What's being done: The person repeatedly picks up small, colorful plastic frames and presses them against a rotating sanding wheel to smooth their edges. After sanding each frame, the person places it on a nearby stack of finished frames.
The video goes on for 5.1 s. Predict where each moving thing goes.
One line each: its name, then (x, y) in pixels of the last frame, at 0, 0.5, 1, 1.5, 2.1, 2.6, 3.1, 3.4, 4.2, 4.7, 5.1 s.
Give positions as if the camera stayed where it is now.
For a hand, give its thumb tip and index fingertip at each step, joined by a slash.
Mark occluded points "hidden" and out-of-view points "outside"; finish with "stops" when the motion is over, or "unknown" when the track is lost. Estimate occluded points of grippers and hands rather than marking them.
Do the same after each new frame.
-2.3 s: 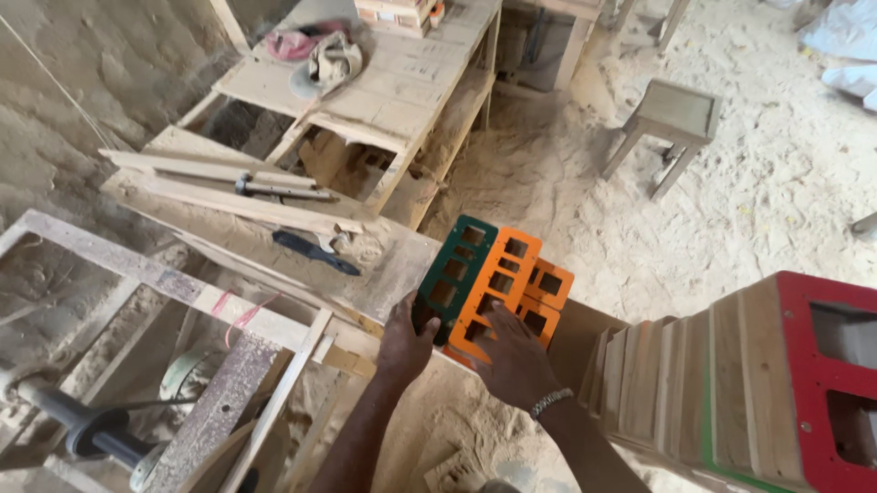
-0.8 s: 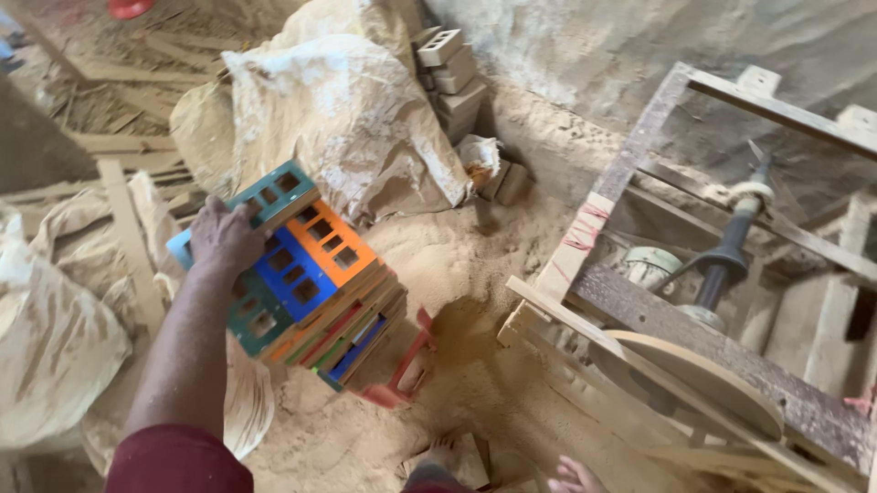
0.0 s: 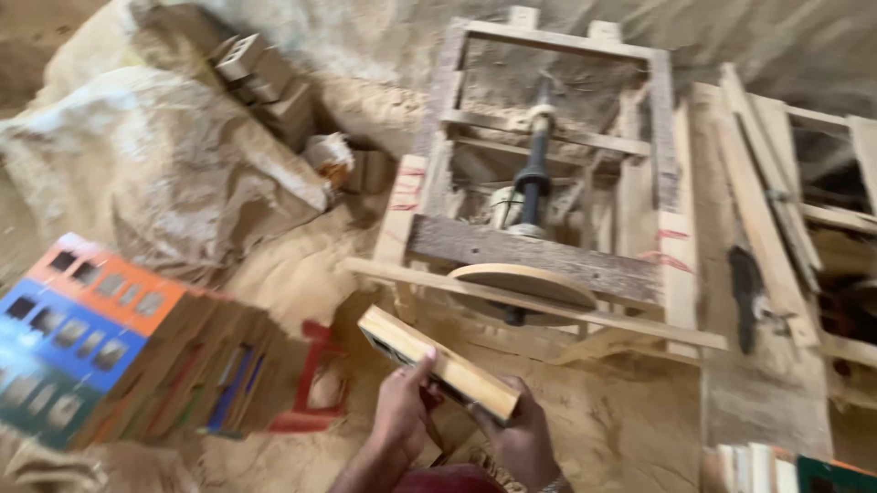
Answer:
dark green frame with cutouts: (438, 364) (499, 383) (446, 297) (498, 312) (579, 337) (594, 401) (528, 419) (500, 378) (537, 380) (570, 383) (524, 427)
left hand: (427, 351)/(433, 363) (456, 363)/(454, 367) (411, 301)/(412, 307) (462, 315)/(466, 321) (546, 337)/(548, 343) (534, 395)/(531, 373) (525, 395)/(530, 384) (495, 335)/(509, 349) (525, 339)/(527, 355) (564, 340)/(559, 355) (492, 390)/(496, 373)
right hand: (472, 412)/(492, 374) (557, 407)/(548, 405) (511, 309)/(495, 321) (574, 321)/(552, 346) (661, 353)/(639, 382) (691, 439)/(680, 410) (562, 393)/(569, 379) (529, 337)/(507, 345) (559, 337)/(538, 355) (594, 340)/(569, 357) (537, 393)/(551, 384)

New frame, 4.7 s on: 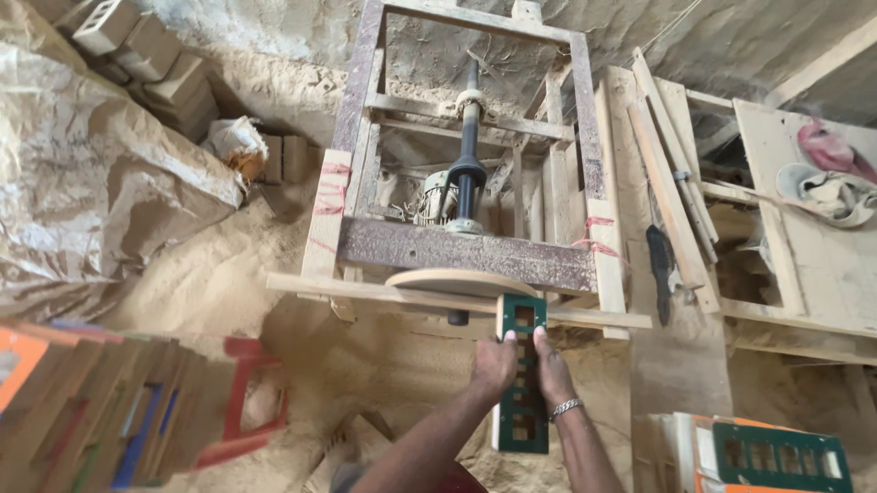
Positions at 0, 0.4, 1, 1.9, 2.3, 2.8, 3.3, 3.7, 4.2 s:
dark green frame with cutouts: (522, 373) (482, 428) (389, 301) (497, 320) (551, 327) (494, 417) (439, 359) (458, 367) (513, 375)
left hand: (514, 331)/(509, 345) (448, 394)/(450, 374) (351, 305)/(351, 300) (469, 329)/(460, 325) (510, 338)/(505, 326) (481, 407)/(485, 378) (426, 319)/(445, 331) (446, 324)/(449, 341) (502, 333)/(503, 347)
right hand: (543, 328)/(519, 346) (494, 393)/(505, 378) (458, 307)/(439, 334) (570, 322)/(557, 346) (624, 336)/(598, 349) (514, 394)/(520, 381) (459, 323)/(439, 339) (477, 326)/(456, 352) (532, 336)/(512, 349)

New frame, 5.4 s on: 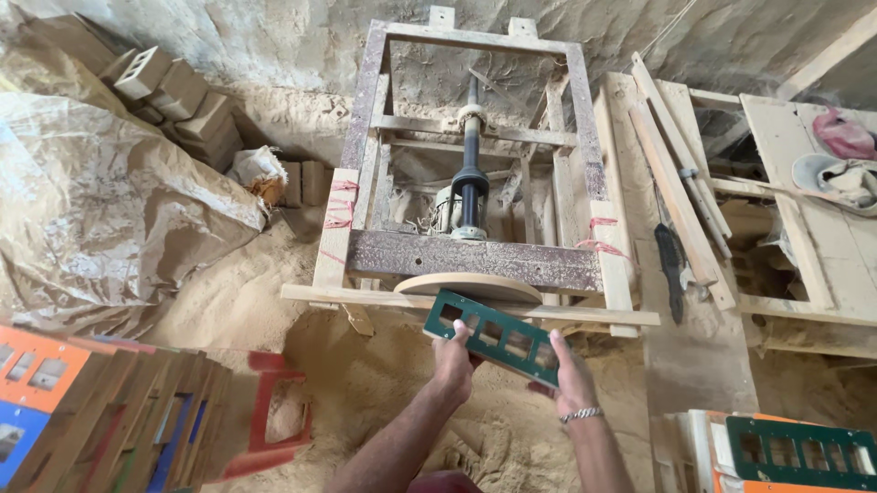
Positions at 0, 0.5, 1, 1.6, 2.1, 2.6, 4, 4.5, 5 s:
dark green frame with cutouts: (496, 340) (466, 367) (483, 340) (461, 398) (447, 394) (443, 362) (498, 355) (476, 364) (489, 339)
left hand: (459, 324)/(467, 324) (447, 323)/(457, 334) (452, 319)/(455, 321) (460, 372)/(466, 345) (413, 405)/(414, 402) (403, 393)/(424, 401) (454, 333)/(466, 331) (437, 318)/(455, 329) (444, 315)/(456, 320)
right hand: (552, 332)/(541, 345) (516, 394)/(488, 399) (540, 337)/(523, 357) (491, 423)/(509, 407) (501, 352)/(486, 351) (475, 305)/(466, 324) (548, 354)/(543, 358) (522, 367)/(514, 377) (534, 333)/(535, 344)

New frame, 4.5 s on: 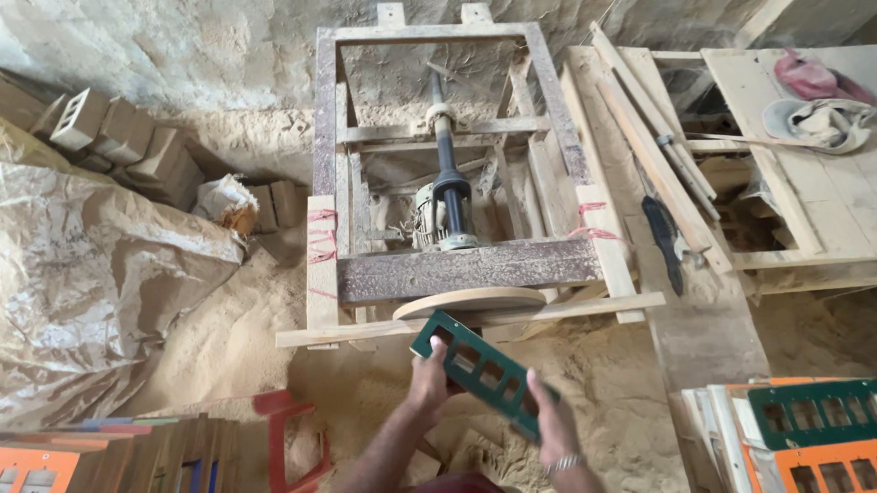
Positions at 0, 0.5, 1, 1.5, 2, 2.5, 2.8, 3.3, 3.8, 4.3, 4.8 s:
dark green frame with cutouts: (484, 375) (489, 348) (466, 401) (460, 431) (441, 390) (422, 371) (429, 381) (403, 376) (471, 442) (464, 384) (435, 320)
left hand: (436, 335)/(457, 342) (443, 330)/(457, 332) (449, 352)/(455, 348) (437, 429)/(430, 429) (410, 422)/(434, 425) (380, 381)/(401, 394) (391, 399)/(414, 406) (365, 367)/(379, 382) (415, 465)/(425, 445) (419, 394)/(424, 387) (398, 315)/(406, 317)
right hand: (531, 371)/(524, 380) (538, 336)/(540, 345) (514, 420)/(500, 425) (508, 371)/(494, 372) (474, 318)/(480, 348) (478, 321)/(469, 338) (476, 317)/(473, 336) (470, 325)/(460, 337) (558, 404)/(523, 384) (537, 365)/(512, 354) (499, 308)/(488, 315)

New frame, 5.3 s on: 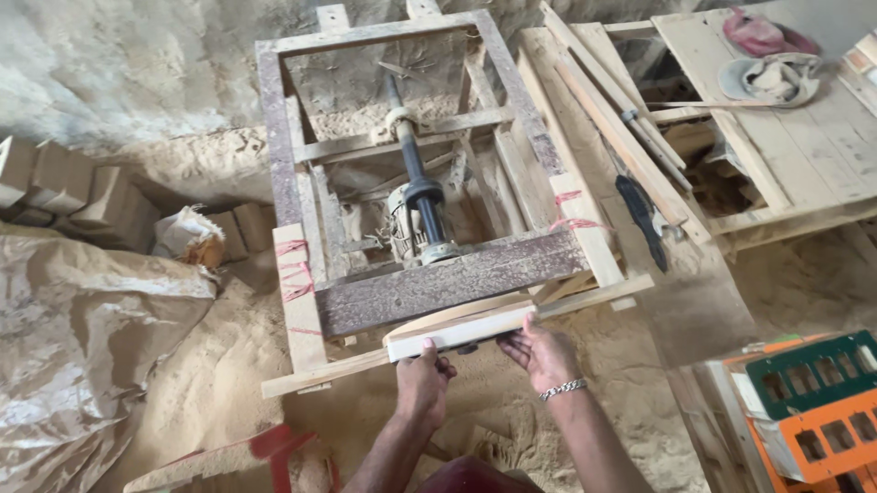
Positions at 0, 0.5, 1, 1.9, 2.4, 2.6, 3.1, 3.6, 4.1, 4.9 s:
dark green frame with cutouts: (460, 330) (516, 313) (645, 423) outside outside stops
orange frame with cutouts: outside outside outside outside outside outside outside outside (276, 455) (453, 368)
left hand: (427, 342)/(437, 344) (485, 319)/(492, 322) (533, 436)/(539, 415) outside/(822, 450) (741, 471)/(761, 429) (682, 451)/(681, 430) outside outside outside (429, 397)/(426, 405)
right hand: (526, 316)/(513, 324) (582, 297)/(565, 305) (742, 453)/(693, 408) outside outside (697, 487)/(727, 471) (518, 449)/(514, 422) (504, 466)/(502, 437) outside/(441, 476) (540, 371)/(519, 381)

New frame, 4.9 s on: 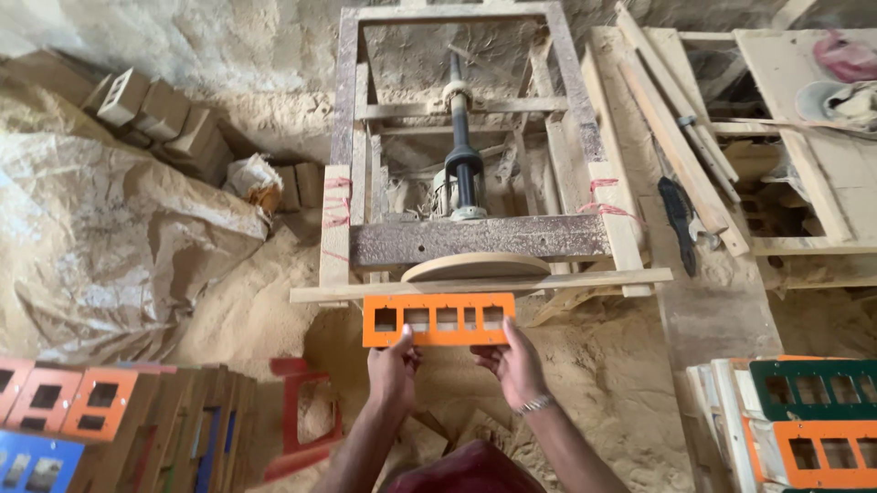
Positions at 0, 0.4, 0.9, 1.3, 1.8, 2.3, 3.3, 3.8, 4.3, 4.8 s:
orange frame with cutouts: (438, 319) (404, 292) (468, 297) (546, 295) (572, 367) (491, 390) (505, 345) (548, 349) (441, 347) (401, 292)
left hand: (406, 329)/(402, 337) (378, 303)/(380, 310) (441, 314)/(441, 320) (519, 309)/(519, 318) (507, 396)/(496, 368) (483, 368)/(491, 361) (494, 324)/(501, 336) (543, 331)/(545, 330) (411, 352)/(401, 341) (375, 303)/(371, 295)
right hand: (507, 321)/(489, 331) (470, 288)/(460, 311) (535, 292)/(524, 318) (611, 290)/(601, 318) (647, 383)/(637, 356) (518, 355)/(527, 333) (525, 320)/(507, 341) (571, 328)/(555, 338) (514, 347)/(513, 347) (470, 286)/(456, 313)

